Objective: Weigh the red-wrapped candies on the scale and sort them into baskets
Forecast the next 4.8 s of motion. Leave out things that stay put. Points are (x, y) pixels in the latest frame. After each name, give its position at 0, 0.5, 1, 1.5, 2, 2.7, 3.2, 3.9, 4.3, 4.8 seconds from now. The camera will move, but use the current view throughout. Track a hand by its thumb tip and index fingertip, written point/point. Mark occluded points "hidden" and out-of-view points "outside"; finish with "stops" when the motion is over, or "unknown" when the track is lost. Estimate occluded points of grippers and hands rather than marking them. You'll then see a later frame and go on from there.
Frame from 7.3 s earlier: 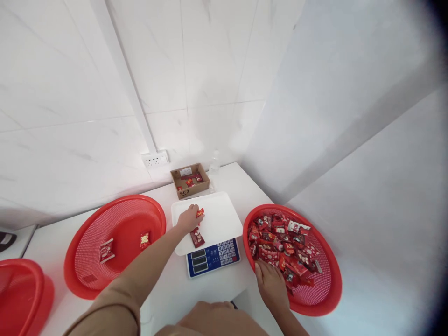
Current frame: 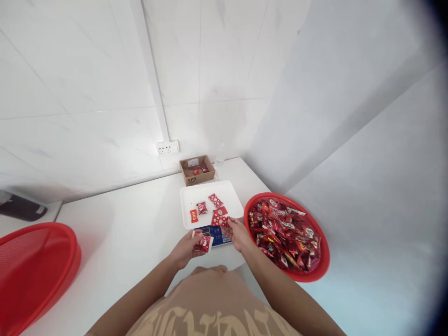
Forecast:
red plastic basket: (32, 275) (32, 275) (32, 275) (84, 228) (134, 237) (134, 233) stops
flat red candy with round logo: (221, 211) (221, 211) (221, 211) (221, 211) (221, 211) (221, 211) (221, 211) (221, 211) (223, 205) (194, 204)
red candy with white dots: (220, 220) (210, 217) (210, 217) (210, 217) (210, 217) (210, 217) (210, 217) (216, 211) hidden hidden
long red and white candy: (204, 243) (206, 239) (210, 202) (210, 202) (210, 202) (210, 202) (210, 202) (215, 195) hidden hidden
left hand: (205, 232)/(203, 233) (209, 238)/(207, 233) (202, 233)/(201, 231) (143, 223)/(133, 215) (183, 232)/(182, 219) (195, 214)/(202, 209) (176, 222)/(173, 209) (213, 221)/(225, 205) (212, 204)/(219, 203) (187, 201)/(190, 201)
right hand: (226, 219)/(226, 218) (210, 242)/(211, 238) (222, 219)/(221, 213) (247, 242)/(247, 228) (250, 242)/(247, 227) stops

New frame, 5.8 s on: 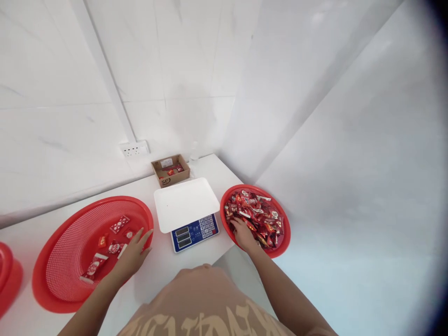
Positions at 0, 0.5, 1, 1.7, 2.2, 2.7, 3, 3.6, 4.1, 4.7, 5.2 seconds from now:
dark red candy: hidden hidden (237, 211) (190, 216) (182, 205) stops
red candy with white pattern: hidden hidden hidden hidden hidden hidden hidden (195, 234) (179, 225) (186, 228) (187, 220)
left hand: (148, 244)/(151, 232) (156, 239)/(158, 228) (162, 241)/(165, 231) (177, 211)/(174, 208) (168, 224)/(164, 220) (180, 236)/(180, 236) (178, 237)/(178, 237) (195, 221)/(198, 220) (176, 219)/(176, 218) (183, 222)/(179, 220) (183, 216)/(179, 214)
right hand: (237, 230)/(228, 221) (232, 219)/(228, 203) (238, 210)/(237, 211) (198, 206)/(198, 203) (235, 232)/(231, 231) (239, 234)/(239, 218) (243, 225)/(242, 221) (196, 226)/(193, 217) (192, 206)/(192, 207) (186, 225)/(186, 221) (193, 217)/(191, 211)

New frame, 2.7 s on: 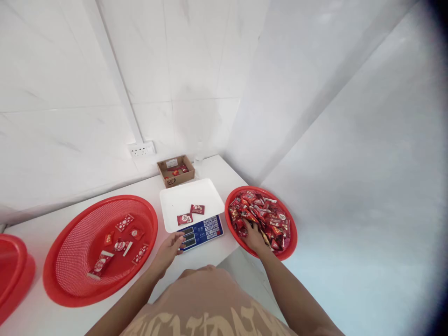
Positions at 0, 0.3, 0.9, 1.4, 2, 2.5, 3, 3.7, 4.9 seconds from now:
red candy with white pattern: hidden hidden (201, 234) (185, 225) (191, 228) (192, 220) (188, 215) (182, 208) (182, 208)
left hand: (185, 235)/(185, 236) (183, 237)/(183, 237) (201, 221)/(203, 220) (181, 219)/(181, 218) (188, 222)/(184, 220) (188, 215)/(184, 214) unknown
right hand: (244, 235)/(244, 219) (249, 226)/(247, 223) (202, 226)/(199, 217) (198, 206)/(197, 207) (192, 225)/(191, 221) (198, 217)/(197, 212) (203, 217)/(201, 205) (256, 239)/(254, 231) (247, 229)/(249, 226)

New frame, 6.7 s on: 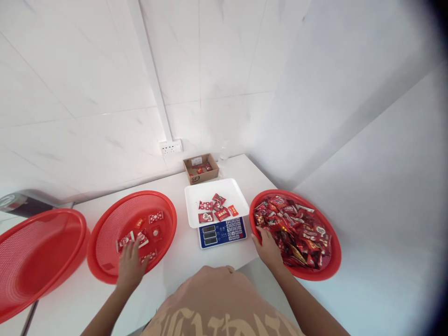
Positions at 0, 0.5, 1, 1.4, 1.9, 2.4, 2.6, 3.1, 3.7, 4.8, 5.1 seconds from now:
red plastic basket: (132, 236) (123, 255) stops
red plastic basket: (39, 259) (80, 231) (109, 212) (141, 203) (143, 199) stops
dark red candy: (219, 199) (219, 199) (219, 199) (219, 199) (219, 199) (219, 199) (219, 199) (219, 199) (219, 195) (159, 207) (140, 212)
red candy with white pattern: (206, 205) (206, 205) (206, 205) (206, 205) (206, 205) (209, 207) (200, 206) (178, 202) (153, 197) stops
bright red candy: (222, 214) (222, 214) (222, 214) (222, 214) (222, 214) (222, 214) (222, 214) (222, 214) (226, 207) (170, 211) (154, 212)
small orange candy: (232, 210) (232, 210) (232, 210) (232, 210) (232, 210) (232, 210) (232, 210) (232, 210) (232, 210) (181, 195) (167, 191)

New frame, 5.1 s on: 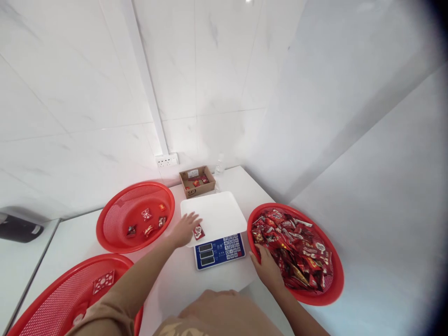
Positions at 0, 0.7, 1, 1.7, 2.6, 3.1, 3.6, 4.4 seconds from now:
red and yellow candy: hidden hidden (290, 242) (222, 216) stops
handful of red candies: hidden hidden hidden hidden (286, 248) (249, 234) (217, 222) (205, 228)
left hand: (190, 229)/(201, 222) (167, 218)/(162, 208) (196, 231)/(194, 221) (198, 241)/(199, 232) (200, 244)/(202, 237) (201, 246)/(204, 240) (209, 248)/(210, 233) (197, 246)/(197, 235)
right hand: (253, 252)/(254, 245) (276, 245)/(278, 232) (285, 238)/(285, 232) (271, 249)/(273, 232) (292, 236)/(296, 239) unknown

